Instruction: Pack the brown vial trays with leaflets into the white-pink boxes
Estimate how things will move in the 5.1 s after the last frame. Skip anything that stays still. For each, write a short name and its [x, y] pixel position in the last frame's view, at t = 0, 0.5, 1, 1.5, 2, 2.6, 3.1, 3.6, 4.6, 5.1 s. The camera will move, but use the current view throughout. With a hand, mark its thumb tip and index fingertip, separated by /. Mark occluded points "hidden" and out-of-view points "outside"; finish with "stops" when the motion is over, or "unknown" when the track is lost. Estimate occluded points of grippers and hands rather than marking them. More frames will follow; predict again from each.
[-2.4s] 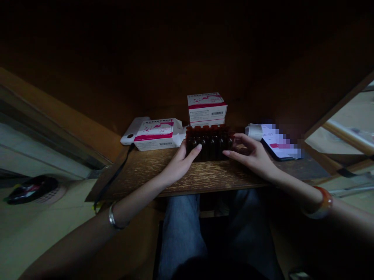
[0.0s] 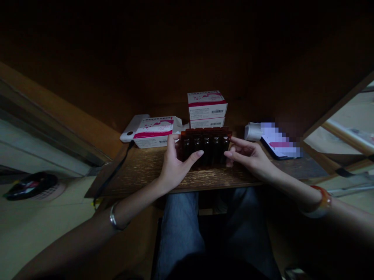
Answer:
brown vial trays: [206, 147] [203, 148] [211, 157] [223, 136] [211, 145] [198, 137] [199, 137] [200, 140] [202, 140] [213, 151]
folded white leaflet: [253, 131] [253, 131] [253, 131] [253, 131] [253, 131] [249, 133] [234, 143] [220, 159] [212, 138] [225, 145]
left hand: [202, 150]/[185, 140] [192, 138]/[186, 137] [184, 134]/[204, 137] [209, 154]/[203, 152] [214, 164]/[209, 157] [188, 139]/[190, 152] [189, 141]/[191, 155] [190, 143]/[194, 156] [198, 147]/[199, 152] [208, 154]/[209, 154]
right hand: [225, 156]/[219, 137] [234, 147]/[224, 130] [225, 165]/[224, 146] [230, 140]/[229, 145] [222, 149]/[219, 154] [243, 137]/[247, 123] [244, 140]/[243, 124] [229, 151]/[223, 140] [241, 143]/[219, 142] [220, 149]/[213, 148]

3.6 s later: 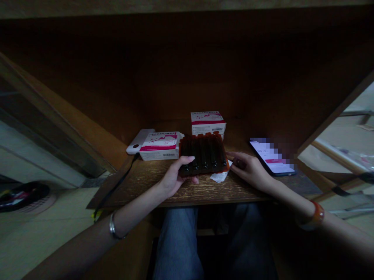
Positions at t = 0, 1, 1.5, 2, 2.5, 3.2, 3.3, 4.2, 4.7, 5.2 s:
brown vial trays: [203, 155] [205, 154] [214, 165] [218, 168] [222, 162] [234, 159] [233, 159] [231, 167] [228, 169] [227, 169]
folded white leaflet: [221, 173] [214, 154] [226, 160] [231, 160] [236, 154] [248, 155] [247, 155] [238, 167] [232, 169] [230, 168]
white-pink medicine box: [160, 145] [160, 145] [160, 145] [160, 145] [165, 151] [180, 166] [179, 166] [187, 168] stops
left hand: [194, 157]/[196, 170] [201, 161]/[202, 166] [210, 168]/[211, 168] [194, 150]/[193, 153] [182, 167]/[180, 137] [208, 185]/[205, 146] [206, 183]/[205, 144] [215, 186]/[219, 149] [215, 189]/[221, 168] [215, 188]/[219, 168]
right hand: [229, 166]/[224, 155] [240, 159]/[220, 157] [221, 163]/[215, 162] [221, 161]/[214, 157] [225, 156]/[221, 155] [233, 152]/[232, 147] [233, 153]/[233, 147] [221, 168]/[225, 158] [223, 171]/[228, 155] [222, 169]/[228, 156]

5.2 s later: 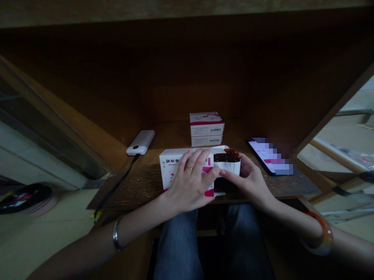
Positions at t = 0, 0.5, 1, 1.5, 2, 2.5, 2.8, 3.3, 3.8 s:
folded white leaflet: [227, 168] [225, 169] [218, 166] hidden hidden hidden hidden hidden hidden
left hand: [214, 188]/[217, 168] [212, 188]/[217, 168] [213, 187]/[215, 167] [213, 184]/[213, 166] [213, 187]/[221, 163] [213, 188]/[222, 164] [214, 189]/[225, 170] [214, 191]/[225, 170] [215, 190]/[220, 173]
right hand: [219, 169]/[226, 156] [227, 166]/[235, 151] [223, 171]/[225, 164] [225, 190]/[209, 169] [220, 178]/[236, 143] [220, 177]/[221, 157] [217, 181]/[223, 173] [217, 180]/[223, 179] [214, 199]/[207, 177]

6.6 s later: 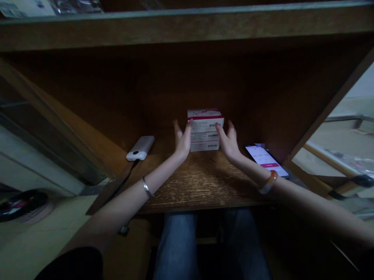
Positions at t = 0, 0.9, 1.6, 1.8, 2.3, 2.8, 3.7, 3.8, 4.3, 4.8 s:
left hand: [196, 122]/[188, 114] [214, 177]/[216, 178] [214, 178]/[217, 178] [214, 179]/[218, 177] [212, 176]/[217, 178] [211, 175]/[216, 182] [212, 177]/[218, 183] [212, 177]/[217, 185] [211, 177]/[217, 183] [192, 150]/[195, 150]

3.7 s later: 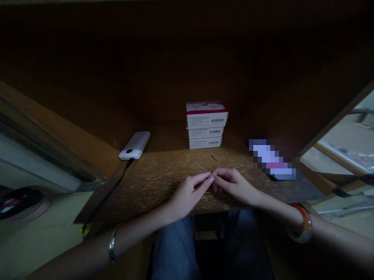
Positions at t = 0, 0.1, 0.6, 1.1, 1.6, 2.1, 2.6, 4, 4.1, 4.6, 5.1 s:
white-pink medicine box: [207, 114] [207, 114] [207, 114] [207, 114] [207, 115] [213, 97] [205, 128] [190, 134] [183, 133] [188, 144] [180, 144]
left hand: [215, 180]/[220, 185] [215, 180]/[220, 187] [214, 179]/[220, 185] [192, 149]/[195, 148] [193, 115]/[198, 113] [178, 108]/[189, 101] [186, 133]/[173, 106] [172, 121]/[169, 108] [165, 118]/[166, 108] [178, 130]/[173, 111] [166, 118]/[162, 107]
right hand: [208, 178]/[215, 189] [208, 179]/[215, 190] [209, 179]/[215, 190] [220, 154]/[221, 153] [221, 109]/[212, 114] [240, 99]/[227, 100] [226, 132]/[217, 117] [221, 135]/[208, 135] [222, 134]/[211, 134] [208, 155]/[202, 151] [210, 144]/[197, 150]

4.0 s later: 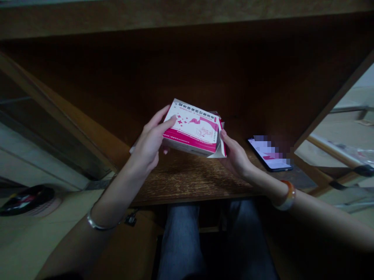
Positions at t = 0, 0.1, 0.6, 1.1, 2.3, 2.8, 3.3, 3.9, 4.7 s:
brown vial trays: hidden hidden hidden [210, 154] [218, 135] [218, 135] [215, 138] [213, 165] [214, 170]
folded white leaflet: hidden hidden hidden [214, 150] [231, 130] [231, 129] [228, 133] [221, 153] [232, 150]
white-pink medicine box: [193, 128] [187, 126] [191, 137] [185, 136] hidden hidden hidden [165, 137] [165, 137]
left hand: [178, 117]/[175, 106] [172, 114]/[172, 106] [183, 124]/[179, 109] [173, 114]/[169, 106] unknown
right hand: [220, 129]/[209, 130] [220, 129]/[211, 129] [209, 149]/[204, 145] [211, 139]/[199, 144] [221, 126]/[214, 128] [221, 125]/[213, 129] [217, 128]/[212, 131] [210, 151]/[210, 151] [228, 144]/[237, 136]

